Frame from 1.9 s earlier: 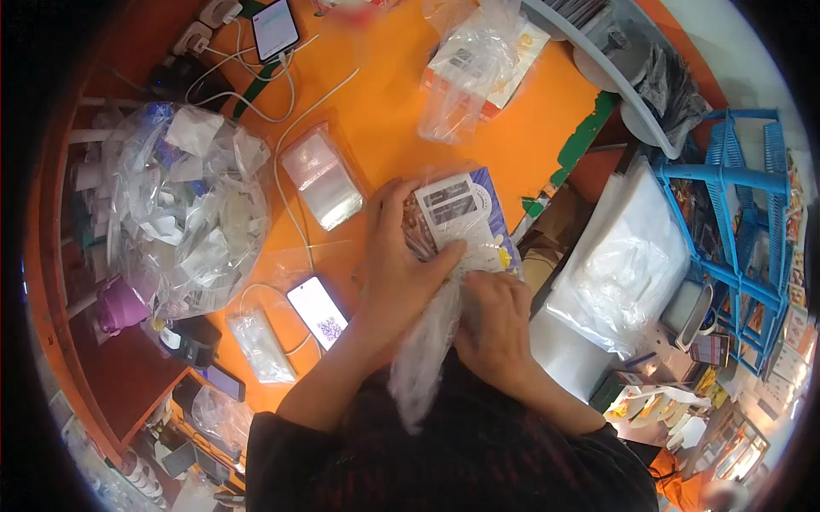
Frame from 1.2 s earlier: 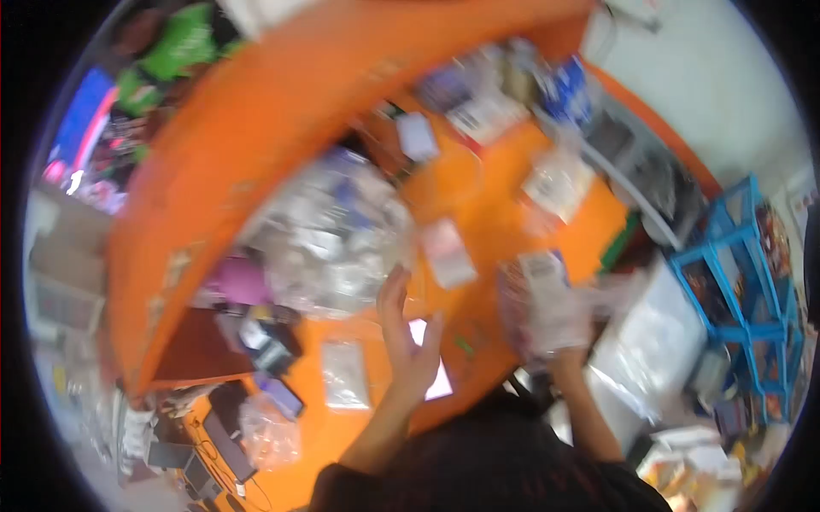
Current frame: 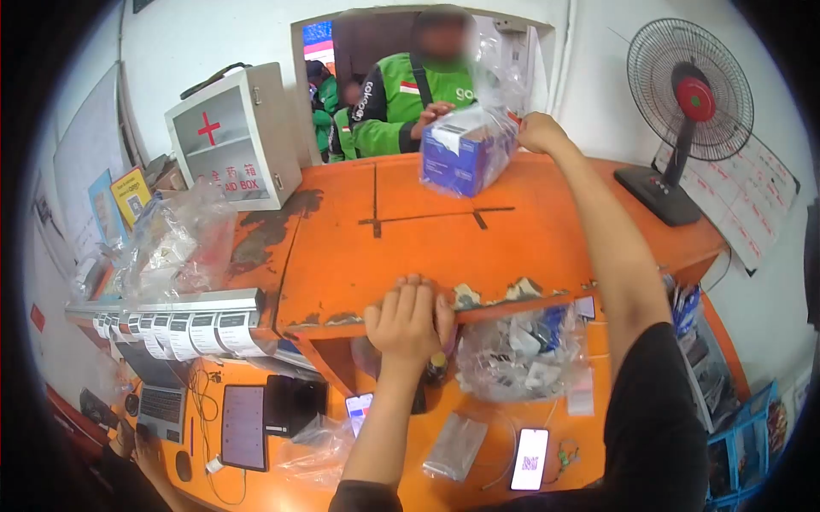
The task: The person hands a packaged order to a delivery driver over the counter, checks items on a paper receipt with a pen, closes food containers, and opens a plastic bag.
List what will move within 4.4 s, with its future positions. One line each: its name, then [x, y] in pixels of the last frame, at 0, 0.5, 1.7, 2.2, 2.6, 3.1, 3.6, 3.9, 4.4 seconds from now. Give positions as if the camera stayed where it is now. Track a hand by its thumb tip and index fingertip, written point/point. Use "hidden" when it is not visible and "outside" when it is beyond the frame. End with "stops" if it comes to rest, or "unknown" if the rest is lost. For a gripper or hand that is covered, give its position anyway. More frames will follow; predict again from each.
blue box in clear plastic bag: [468, 151] [486, 200] hidden hidden hidden hidden hidden hidden hidden
left hand: [435, 295]/[426, 288] [443, 308]/[440, 309] outside/[607, 508] unknown
right hand: [521, 139]/[525, 136] [551, 464]/[558, 462] outside unknown

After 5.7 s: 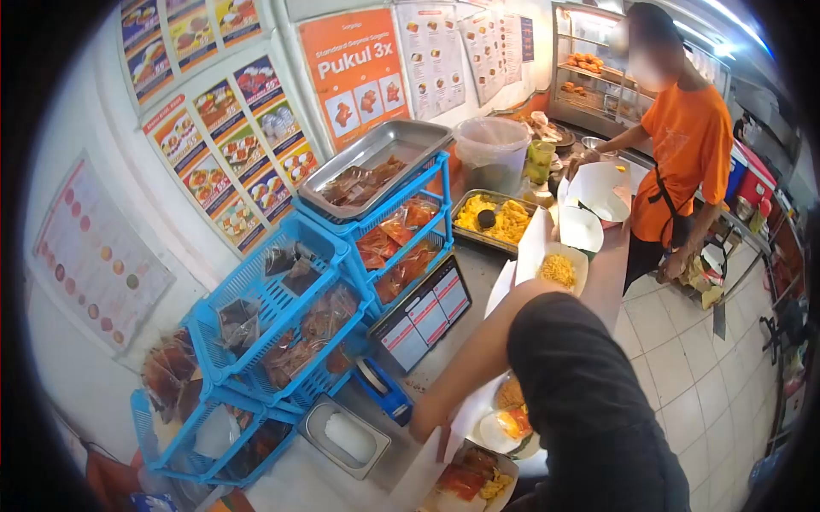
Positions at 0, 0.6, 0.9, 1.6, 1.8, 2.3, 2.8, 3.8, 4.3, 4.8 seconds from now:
blue pen: hidden [529, 474] outside outside outside outside outside outside outside outside
stack of clear plastic bags: [301, 486] [301, 486] [301, 486] [301, 486] [301, 486] outside outside outside outside outside
left hand: [457, 502]/[421, 497] outside/[428, 509] outside outside outside outside outside outside outside outside
right hand: [442, 444]/[424, 442] [525, 510]/[518, 510] outside outside outside outside outside outside outside outside

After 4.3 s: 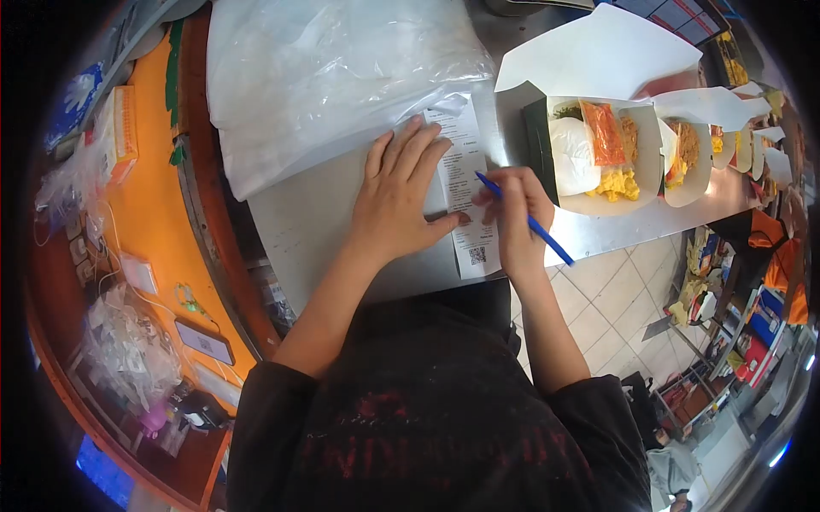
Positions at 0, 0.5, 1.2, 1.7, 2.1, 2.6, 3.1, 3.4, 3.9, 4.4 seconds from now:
blue pen: [525, 219] [497, 189] [504, 204] [622, 289] [616, 272] [654, 285] [501, 211] [497, 215] [503, 222] [540, 248]
right hand: [518, 183]/[496, 182] [452, 171]/[463, 176] [459, 172]/[469, 181] [611, 239]/[620, 216] [615, 242]/[641, 212] [664, 243]/[678, 228] [466, 183]/[476, 188] [461, 184]/[472, 195] [469, 188]/[481, 200] [511, 203]/[511, 215]

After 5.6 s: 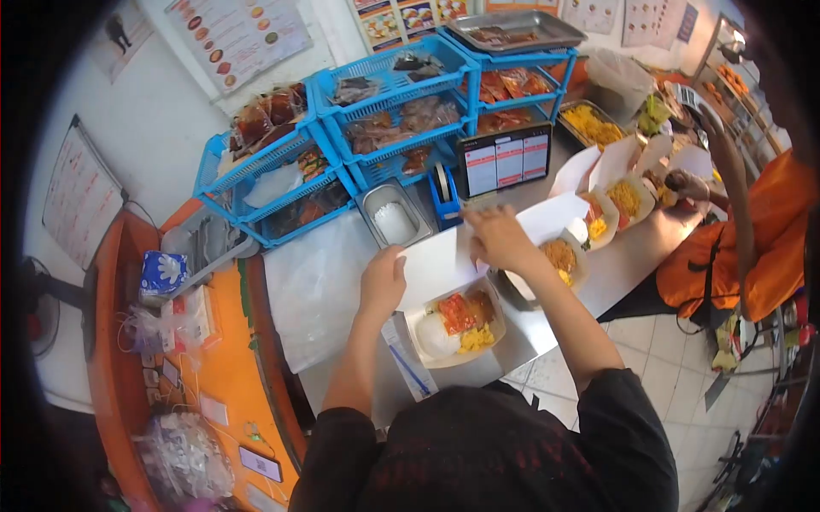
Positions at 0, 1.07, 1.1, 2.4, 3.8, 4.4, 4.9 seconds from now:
red meal box with rice and sauce packet: [455, 324] [455, 321] [456, 320] [459, 346] [450, 330] [458, 324] [455, 323]
left hand: [401, 262]/[397, 250] [410, 296]/[414, 282] [411, 296]/[414, 281] [426, 339]/[423, 350] [459, 360]/[458, 354] stops
right hand: [478, 236]/[469, 214] [482, 270]/[479, 264] [482, 271]/[480, 267] [497, 345]/[503, 355] [461, 199]/[467, 200] [478, 309]/[475, 302] [471, 354]/[495, 345]

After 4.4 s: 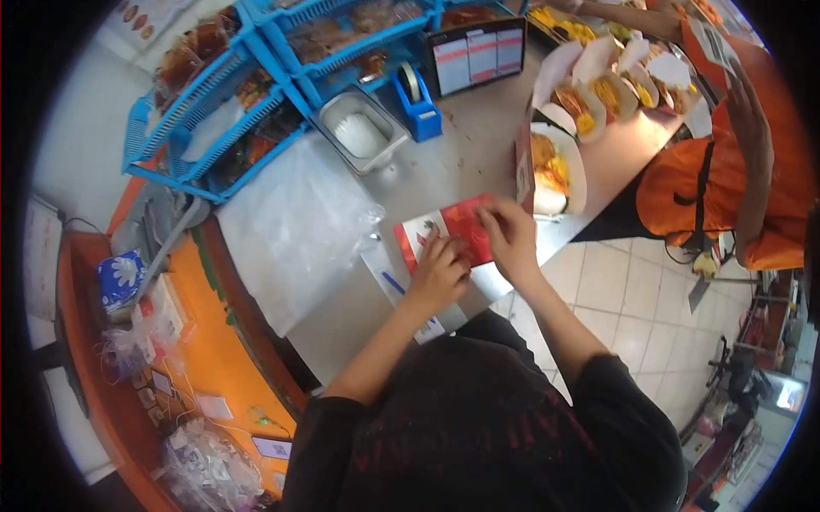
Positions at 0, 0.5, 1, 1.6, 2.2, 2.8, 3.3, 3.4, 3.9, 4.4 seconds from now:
red meal box with rice and sauce packet: [447, 237] [441, 238] [424, 263] stops
red meal box with rice and fried chicken: [553, 172] [553, 172] [556, 172] [478, 215] [456, 227] [462, 231] [462, 236] [456, 234] stops
left hand: [466, 280]/[465, 267] [467, 273]/[469, 267] [523, 235]/[508, 200] [382, 221]/[372, 218] [389, 162]/[392, 153] [408, 241]/[380, 227] [396, 241]/[403, 255] [395, 238]/[403, 252] [399, 247]/[399, 255] [430, 286]/[428, 266]
right hand: [485, 213]/[480, 206] [477, 267]/[500, 253] [581, 162]/[586, 160] [508, 265]/[522, 250] [507, 129]/[499, 128] [510, 213]/[523, 186] [500, 215]/[510, 210] [498, 216]/[504, 210] [494, 225]/[507, 202] [516, 258]/[507, 229]

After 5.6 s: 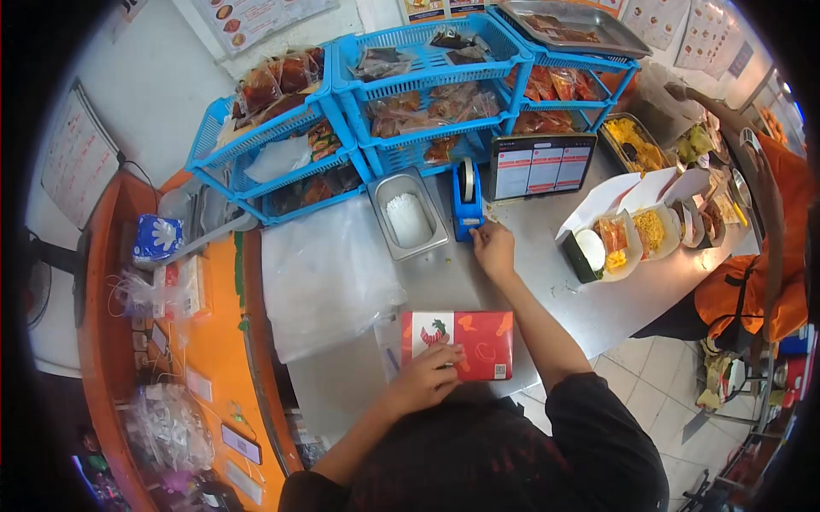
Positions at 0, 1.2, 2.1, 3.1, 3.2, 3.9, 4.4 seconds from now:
blue pen: [393, 360] [393, 360] [393, 360] [393, 360] [393, 360] [400, 368] [423, 385]
red meal box with rice and fried chicken: [459, 346] [313, 387] stops
red meal box with rice and egg: [602, 247] [602, 247] [602, 247] [603, 235] [612, 232] stops
red meal box with noodles: [653, 232] [653, 232] [653, 232] [639, 299] [617, 313] [536, 313] [536, 313]
left hand: [458, 382]/[454, 379] [465, 391]/[470, 347] [258, 385]/[222, 363] [579, 268]/[579, 249] [595, 277]/[595, 258] [401, 395]/[388, 365] [412, 404]/[407, 391]
right hand: [476, 230]/[481, 232] [531, 363]/[549, 336] [490, 319]/[491, 310] [654, 320]/[654, 301] [632, 337]/[636, 321] [409, 386]/[420, 384] [408, 372]/[411, 373]

